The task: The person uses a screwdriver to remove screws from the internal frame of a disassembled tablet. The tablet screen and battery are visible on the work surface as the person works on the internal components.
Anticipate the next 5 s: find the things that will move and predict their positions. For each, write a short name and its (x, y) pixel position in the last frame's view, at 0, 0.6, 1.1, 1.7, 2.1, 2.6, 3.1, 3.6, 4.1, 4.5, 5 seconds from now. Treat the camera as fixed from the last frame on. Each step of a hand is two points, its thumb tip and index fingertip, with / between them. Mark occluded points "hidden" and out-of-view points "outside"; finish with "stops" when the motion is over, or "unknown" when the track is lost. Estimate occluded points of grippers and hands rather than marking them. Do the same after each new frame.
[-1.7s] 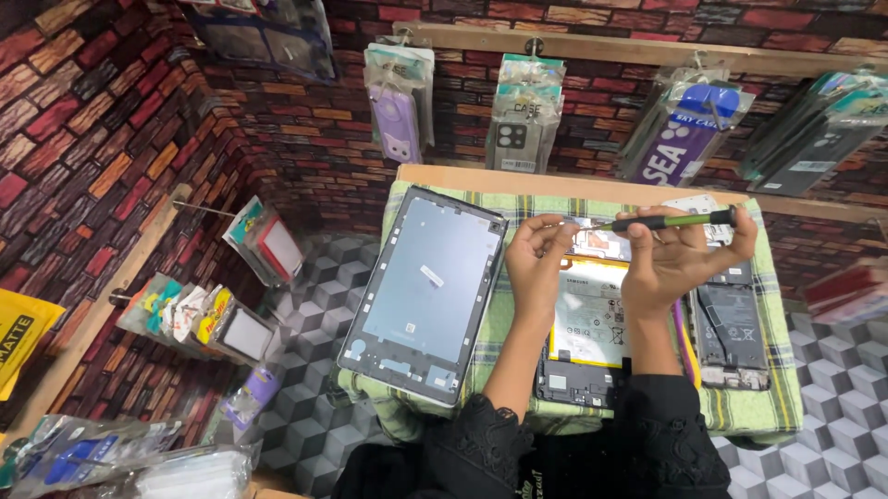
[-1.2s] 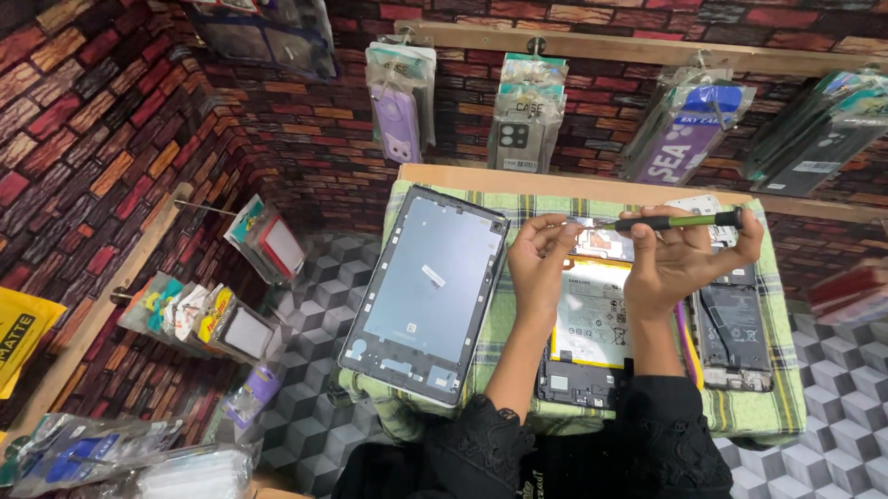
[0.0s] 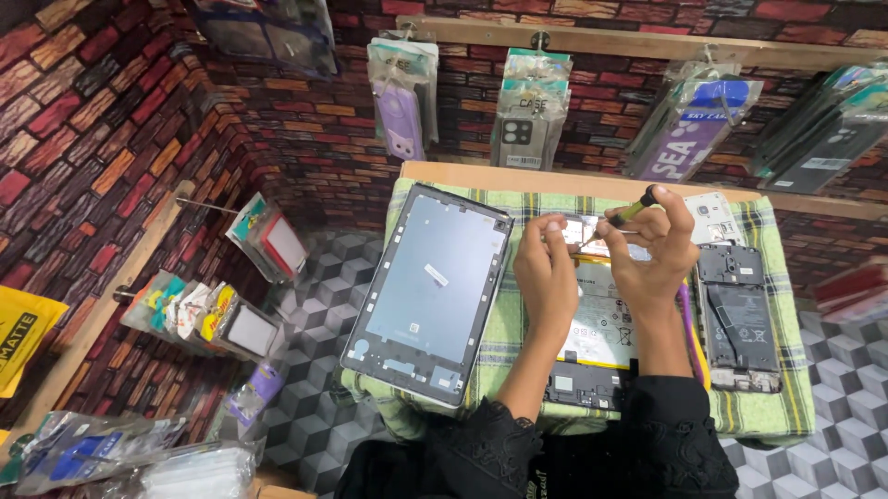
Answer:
left hand: (554, 224)/(564, 222) (556, 225)/(566, 220) (588, 246)/(584, 237) (451, 375)/(449, 363) (459, 378)/(460, 365) (456, 349)/(454, 343) (605, 262)/(604, 248) (559, 215)/(557, 207) (555, 218)/(546, 208) (554, 219)/(548, 210) (556, 222)/(553, 213)
right hand: (602, 222)/(656, 186) (605, 222)/(666, 186) (615, 229)/(654, 200) (614, 213)/(667, 186) (610, 217)/(680, 193) (624, 214)/(661, 191) (607, 220)/(652, 186) (593, 221)/(641, 175) (586, 222)/(655, 194) (593, 220)/(659, 191) (607, 233)/(647, 198)

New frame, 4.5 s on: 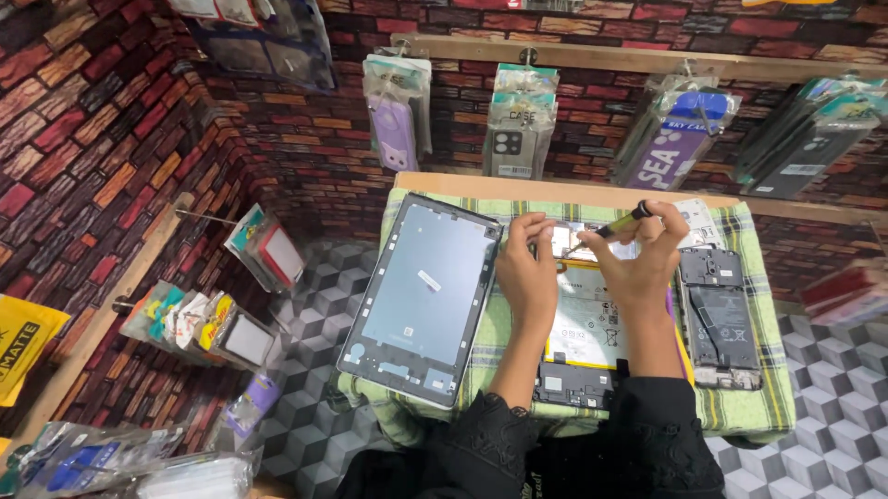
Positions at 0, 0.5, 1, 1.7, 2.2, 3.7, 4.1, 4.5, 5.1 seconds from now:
black and green precision screwdriver: (609, 230) (604, 227) (631, 225) (631, 226) (631, 229) (597, 226) (603, 221) (590, 224) (595, 221)
left hand: (547, 226)/(541, 217) (550, 230)/(546, 221) (551, 237)/(558, 228) (558, 237)/(565, 229) (552, 246)/(567, 230) (522, 234)/(522, 212) (566, 260)/(572, 252) (457, 387)/(454, 363) (451, 382)/(447, 375)
right hand: (586, 227)/(649, 199) (599, 240)/(637, 206) (620, 231)/(685, 217) (617, 232)/(681, 219) (615, 233)/(676, 217) (592, 238)/(635, 206) (600, 229)/(646, 202) (589, 226)/(630, 196) (595, 225)/(635, 198)

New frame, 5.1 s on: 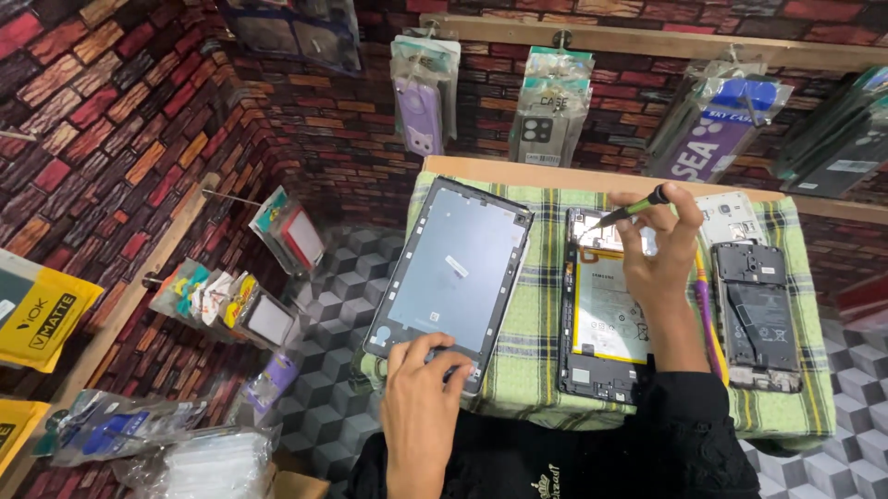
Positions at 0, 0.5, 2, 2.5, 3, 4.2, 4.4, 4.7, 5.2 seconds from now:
tablet screen panel with black frame: (450, 283) (453, 259) stops
left hand: (466, 370)/(463, 363) (468, 332)/(462, 331) (572, 230)/(564, 215) stops
right hand: (620, 218)/(664, 191) (610, 217)/(671, 188) (610, 213)/(655, 185) (602, 203)/(652, 168) (614, 217)/(649, 187) (618, 218)/(676, 184) (607, 215)/(666, 185) (607, 216)/(670, 182) (613, 221)/(663, 186)

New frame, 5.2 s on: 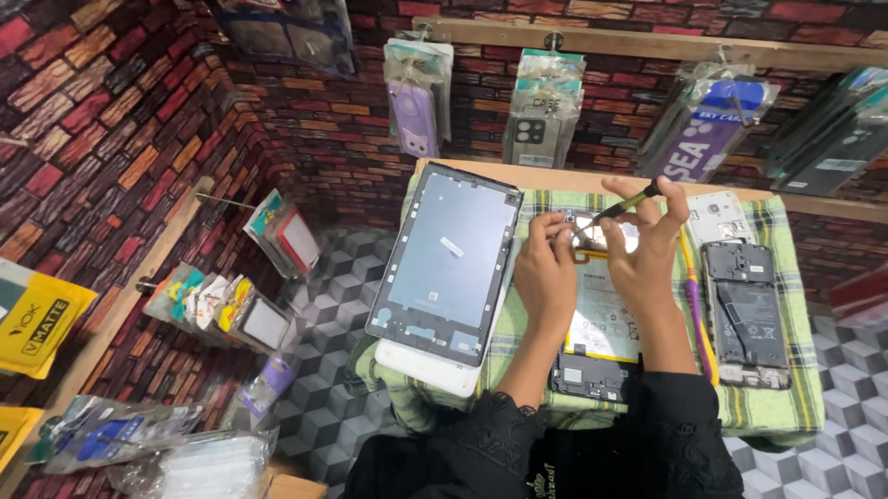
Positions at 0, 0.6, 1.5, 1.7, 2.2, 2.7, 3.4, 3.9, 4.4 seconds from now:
black and green precision screwdriver: (619, 209) (633, 210) (638, 210) (637, 211) (617, 217) (608, 218) (606, 218) (601, 219) (597, 225)
left hand: (564, 230)/(560, 221) (564, 232)/(560, 220) (562, 231)/(560, 219) (562, 232)/(561, 216) (537, 244)/(541, 214) (533, 237)/(540, 214) stops
right hand: (607, 221)/(656, 186) (606, 220)/(684, 186) (607, 221)/(693, 190) (607, 222)/(694, 192) (596, 223)/(667, 185) (589, 225)/(654, 187) (586, 226)/(651, 188) (597, 223)/(643, 190) (583, 228)/(628, 205)

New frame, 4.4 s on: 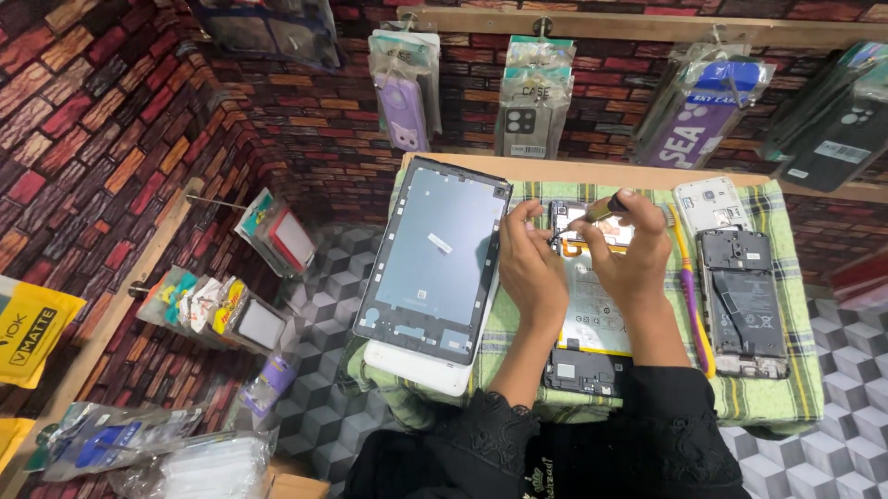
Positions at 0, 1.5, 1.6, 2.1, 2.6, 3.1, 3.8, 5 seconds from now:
left hand: (530, 224)/(535, 205) (544, 232)/(545, 206) (544, 232)/(546, 207) (545, 232)/(549, 206) (545, 232)/(549, 206) (475, 380)/(443, 350) (474, 339)/(468, 336) (552, 217)/(537, 205)
right hand: (580, 218)/(624, 194) (593, 211)/(647, 187) (610, 215)/(645, 187) (596, 211)/(647, 187) (595, 215)/(634, 188) (581, 217)/(637, 197) (587, 222)/(627, 190) (584, 213)/(647, 186)

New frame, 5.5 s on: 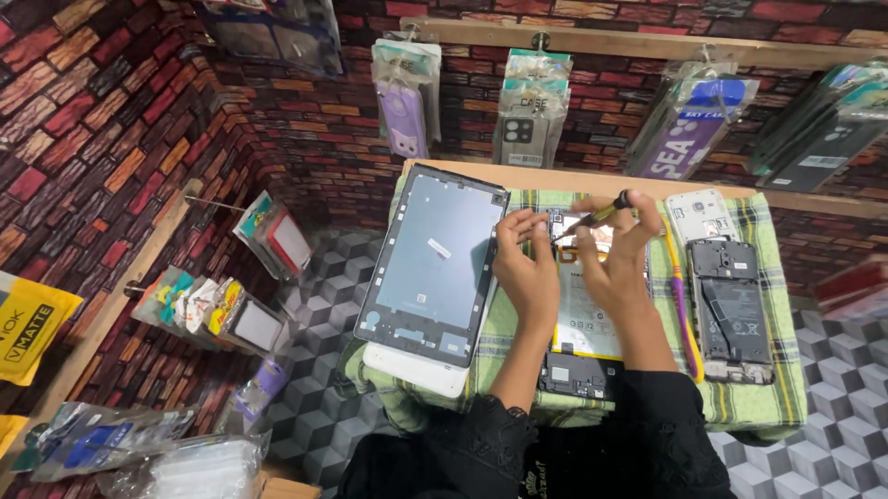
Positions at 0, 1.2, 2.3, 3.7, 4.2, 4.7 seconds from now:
black and green precision screwdriver: (592, 218) (631, 216) (636, 217) (722, 333) (680, 373) (666, 371)
left hand: (541, 226)/(531, 214) (558, 230)/(551, 209) (561, 231)/(560, 215) (550, 222)/(558, 211) (592, 299)/(596, 289) (594, 353)/(590, 344)
right hand: (580, 227)/(625, 195) (610, 219)/(682, 204) (616, 222)/(688, 209) (688, 332)/(790, 332) (660, 379)/(742, 372) (650, 374)/(723, 367)

